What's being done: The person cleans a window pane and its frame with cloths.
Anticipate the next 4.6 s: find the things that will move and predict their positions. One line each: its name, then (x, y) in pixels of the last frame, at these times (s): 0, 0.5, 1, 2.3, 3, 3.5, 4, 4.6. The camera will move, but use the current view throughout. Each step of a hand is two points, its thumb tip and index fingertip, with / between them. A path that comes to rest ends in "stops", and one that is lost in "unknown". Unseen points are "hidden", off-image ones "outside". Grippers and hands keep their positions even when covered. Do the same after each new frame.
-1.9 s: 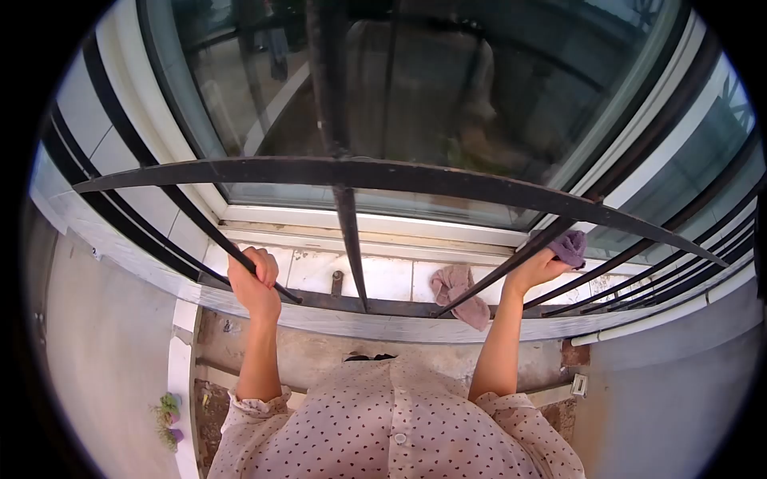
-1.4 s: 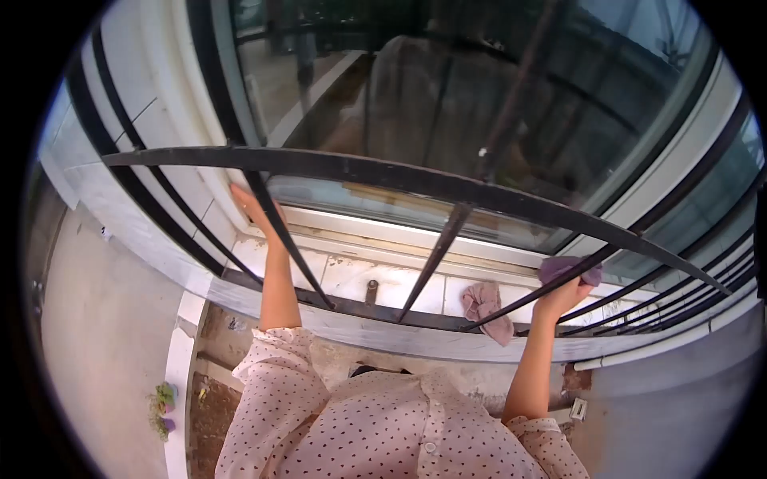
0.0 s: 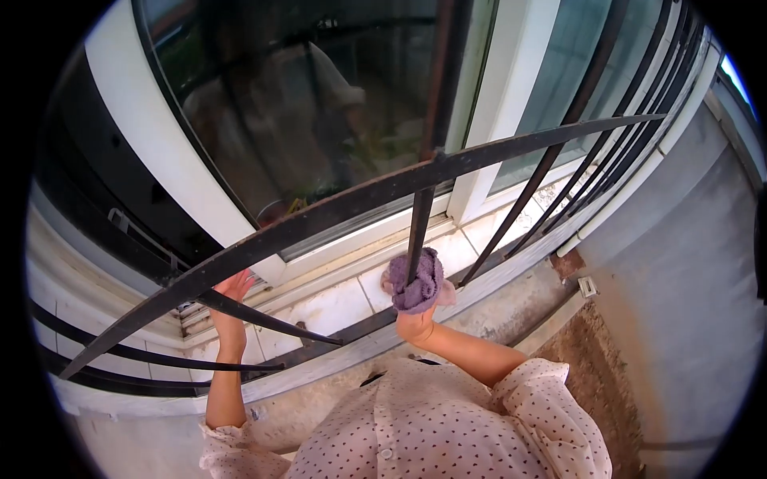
purple cloth: (415, 280) (417, 269) (364, 158) (410, 197) (433, 213) (412, 229) (401, 207) (400, 215)
white-framed sliding window pane: (324, 120) (462, 85) (457, 81) (446, 25) stops
left hand: (235, 286)/(237, 264) (311, 261)/(319, 228) (148, 361)/(191, 370) (155, 371)/(195, 368) stops
right hand: (406, 284)/(395, 270) (414, 268)/(408, 249) (357, 188)/(347, 175) (403, 219)/(405, 206) (388, 225)/(382, 216) (369, 240)/(370, 231) (402, 216)/(405, 211) (406, 216)/(412, 217)

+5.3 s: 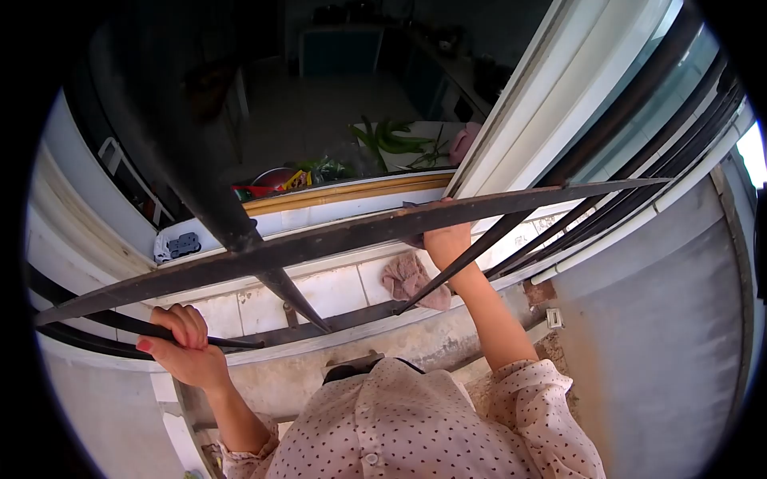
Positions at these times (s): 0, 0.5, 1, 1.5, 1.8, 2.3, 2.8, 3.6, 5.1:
purple cloth: (416, 235) (426, 232) (413, 238) (454, 237) (417, 235) (430, 234) (390, 220) (398, 238) (230, 265)
right hand: (421, 223)/(415, 213) (399, 245)/(397, 236) (381, 250)/(367, 238) (425, 232)/(429, 230) (386, 251)/(377, 241) (396, 240)/(390, 231) (401, 217)/(399, 210) (332, 241)/(320, 237) (476, 256)/(422, 262)

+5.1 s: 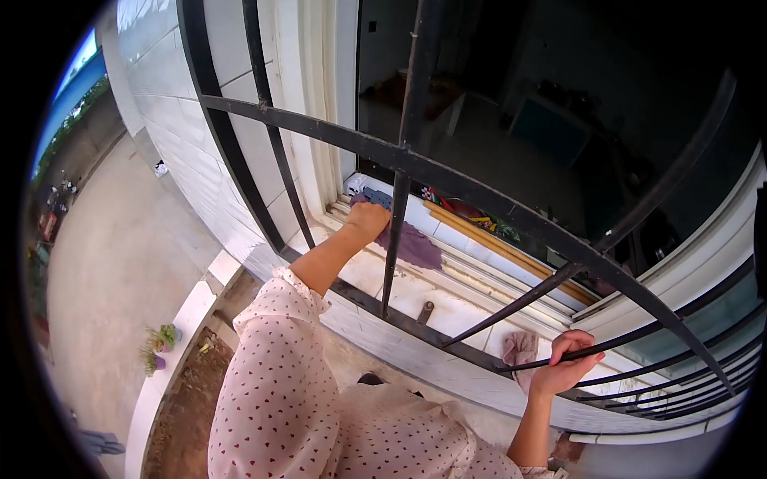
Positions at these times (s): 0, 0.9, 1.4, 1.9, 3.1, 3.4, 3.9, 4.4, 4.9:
purple cloth: (407, 243) (377, 224) (377, 279) (461, 275) (440, 267) (473, 274) (485, 283) (392, 242) (360, 226)
left hand: (380, 219)/(379, 219) (359, 210)/(355, 203) (368, 265)/(354, 255) (467, 265)/(472, 257) (436, 271)/(450, 267) (492, 270)/(503, 264) (497, 307)/(522, 305) (403, 256)/(410, 250) (369, 234)/(369, 231)

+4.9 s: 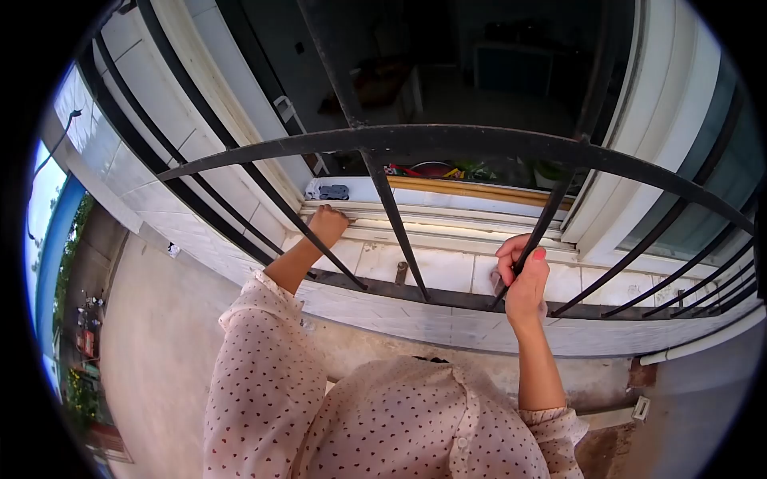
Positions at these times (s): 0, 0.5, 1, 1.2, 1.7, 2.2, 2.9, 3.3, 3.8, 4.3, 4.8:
purple cloth: (324, 220) (299, 247) (299, 228) (294, 230) (298, 228) (342, 247) (333, 223) (327, 208) (345, 226) (353, 217) (299, 226)
left hand: (334, 224)/(334, 222) (289, 204)/(286, 203) (316, 223)/(311, 218) (313, 223)/(308, 218) (318, 220)/(317, 218) (334, 241)/(341, 240) (305, 210)/(304, 210) (333, 207)/(328, 207) (349, 216)/(352, 211) (355, 212)/(353, 203) (332, 226)/(326, 226)

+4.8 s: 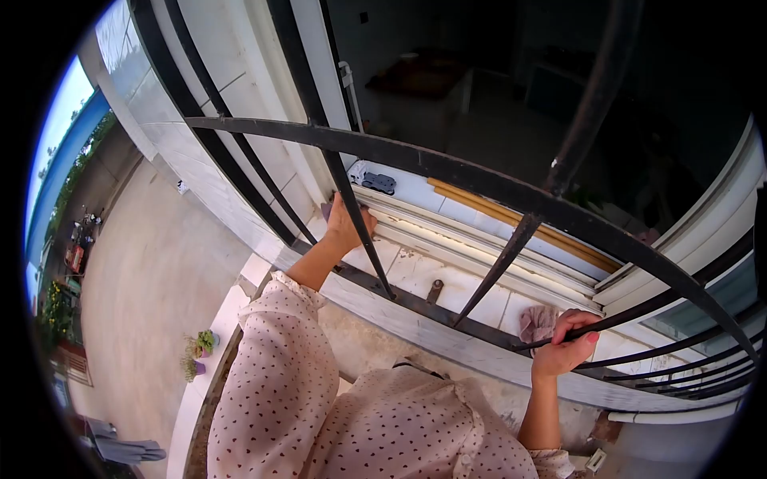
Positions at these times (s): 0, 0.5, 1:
purple cloth: (336, 211) (348, 229) (370, 245)
left hand: (373, 221)/(366, 219) (351, 210)/(344, 203) (358, 236)/(350, 227)

